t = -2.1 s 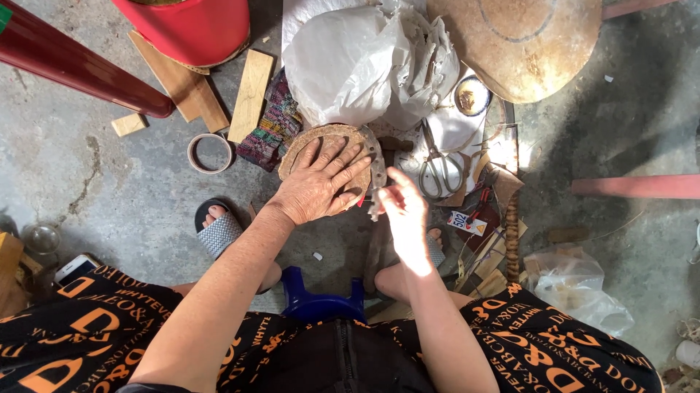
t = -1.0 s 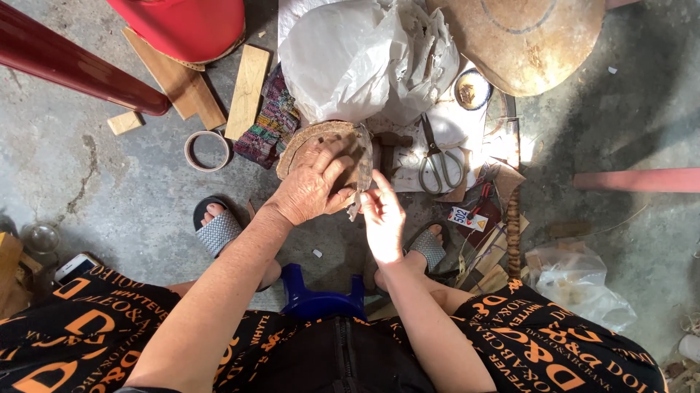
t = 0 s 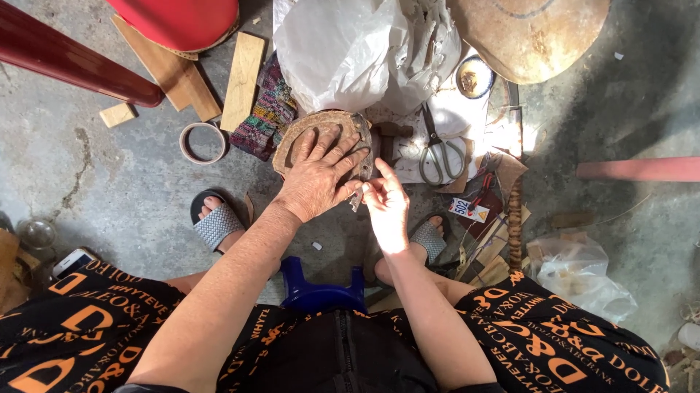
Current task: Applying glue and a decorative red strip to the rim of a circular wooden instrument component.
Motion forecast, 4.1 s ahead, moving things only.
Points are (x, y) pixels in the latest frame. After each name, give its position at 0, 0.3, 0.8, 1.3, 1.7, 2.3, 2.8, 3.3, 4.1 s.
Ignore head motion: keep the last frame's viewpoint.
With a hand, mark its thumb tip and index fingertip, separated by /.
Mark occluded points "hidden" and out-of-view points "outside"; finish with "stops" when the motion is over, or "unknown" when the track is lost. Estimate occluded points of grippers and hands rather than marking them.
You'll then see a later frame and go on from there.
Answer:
right hand: (366, 186)/(378, 162) (366, 185)/(374, 161) (377, 184)/(380, 163) (426, 188)/(428, 186) (398, 157)/(399, 158) (412, 148)/(415, 135) (373, 169)/(371, 163) (370, 172)/(369, 168) (375, 169)/(368, 154)

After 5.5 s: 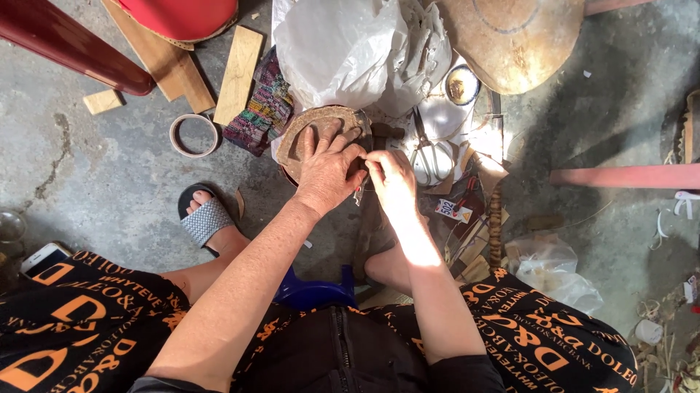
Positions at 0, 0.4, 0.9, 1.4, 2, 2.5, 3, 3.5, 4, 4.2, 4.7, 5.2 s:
right hand: (368, 162)/(367, 157) (385, 160)/(381, 153) (374, 168)/(367, 161) (376, 173)/(367, 168) (364, 173)/(355, 167) (378, 169)/(368, 163) (378, 170)/(368, 166) (376, 171)/(367, 169) (370, 173)/(360, 171) (372, 174)/(362, 171) (370, 174)/(360, 171) (375, 171)/(365, 164)

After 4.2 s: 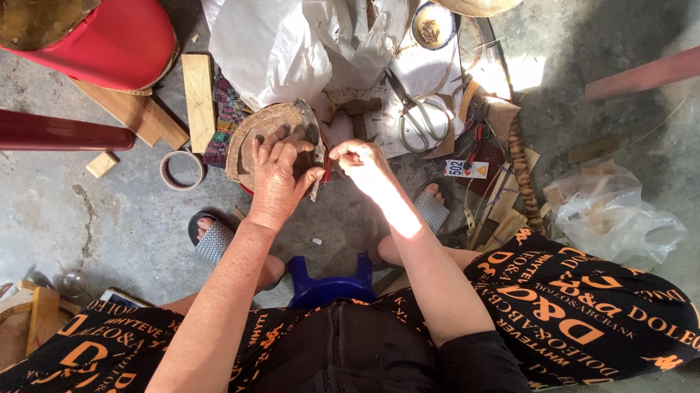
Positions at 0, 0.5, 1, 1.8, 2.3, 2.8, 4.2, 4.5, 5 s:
left hand: (325, 175)/(309, 149) (317, 164)/(316, 148) (317, 163)/(315, 146) (319, 165)/(315, 148) (322, 164)/(313, 152) (325, 174)/(317, 147) (327, 178)/(328, 148) (329, 180)/(325, 148) (326, 195)/(318, 147)
right hand: (345, 160)/(334, 160) (344, 161)/(332, 161) (345, 157)/(333, 152) (332, 150)/(323, 138) (341, 162)/(325, 163) (339, 160)/(326, 152) (327, 169)/(319, 170) (329, 167)/(323, 168) (328, 163)/(320, 161)

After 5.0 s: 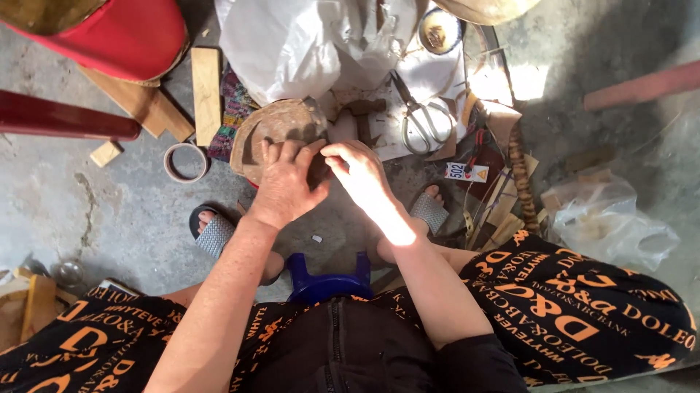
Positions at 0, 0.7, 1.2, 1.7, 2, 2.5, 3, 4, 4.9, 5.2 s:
curved gray perforated strip: (323, 131) (322, 133) (322, 135) (321, 130) (320, 129) (320, 129) (311, 138) (309, 142) (316, 139) (316, 140)
left hand: (327, 190)/(321, 142) (324, 185)/(318, 137) (322, 181)/(317, 135) (323, 175)/(319, 135) (323, 172)/(319, 133) (324, 173)/(318, 138) (276, 156)/(288, 142) (246, 153)/(244, 144) stops
right hand: (330, 158)/(322, 155) (337, 158)/(330, 155) (336, 153)/(330, 149) (331, 159)/(322, 156) (334, 156)/(325, 152) (328, 159)/(323, 157) (355, 142)/(351, 135) (319, 163)/(314, 162) stops

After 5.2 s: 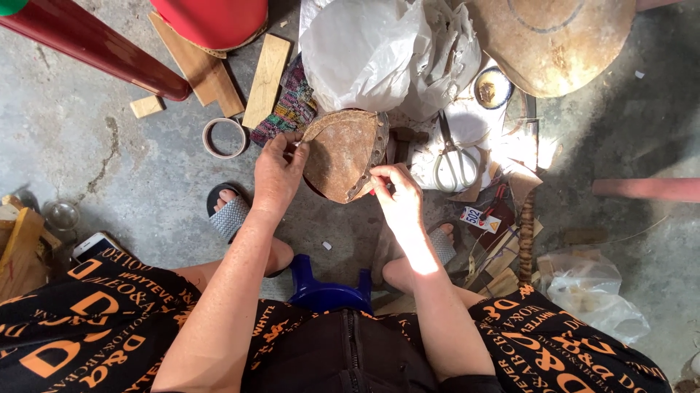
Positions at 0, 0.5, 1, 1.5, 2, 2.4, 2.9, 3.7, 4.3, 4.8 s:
round tan hide drumhead: (341, 155) (342, 156) (339, 157) (343, 156) (353, 159) (352, 161) (347, 161) (402, 143) (367, 156) (347, 161)
curved gray perforated strip: (376, 157) (374, 161) (374, 161) (374, 161) (383, 165) (383, 168) (375, 161) (427, 153) (400, 158) (377, 160)
left hand: (303, 147)/(301, 139) (306, 147)/(299, 135) (303, 148)/(298, 134) (307, 144)/(313, 131) (310, 146)/(318, 134) (306, 147)/(310, 133) (318, 158)/(308, 128) (253, 116)/(257, 100) (272, 122)/(278, 109) (308, 144)/(304, 131)
right hand: (376, 176)/(374, 173) (416, 178)/(416, 173) (381, 164)/(386, 151) (386, 163)/(390, 150) (389, 164)/(390, 162) (390, 161)/(390, 157) (382, 159)/(389, 147) (444, 151)/(450, 138) (414, 156)/(417, 143) (387, 158)/(391, 145)

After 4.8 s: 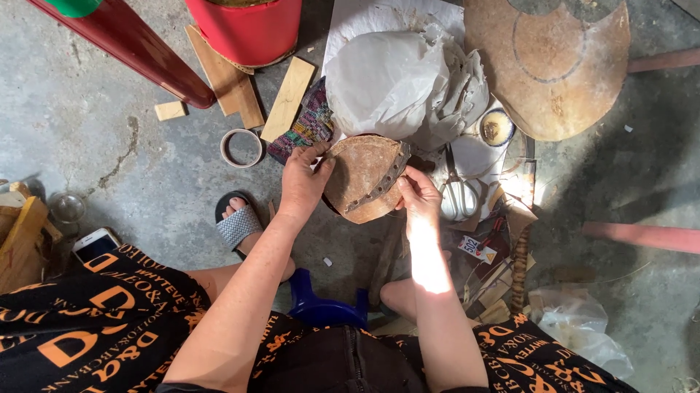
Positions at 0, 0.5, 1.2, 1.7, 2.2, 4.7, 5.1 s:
curved gray perforated strip: (389, 180) (387, 180) (387, 179) (400, 183) (422, 179) hidden hidden
right hand: (399, 179)/(404, 168) (398, 179)/(405, 168) (367, 185)/(409, 155) (395, 187)/(407, 151) (417, 190)/(423, 160) (433, 110)/(431, 100) (433, 111)/(432, 101)

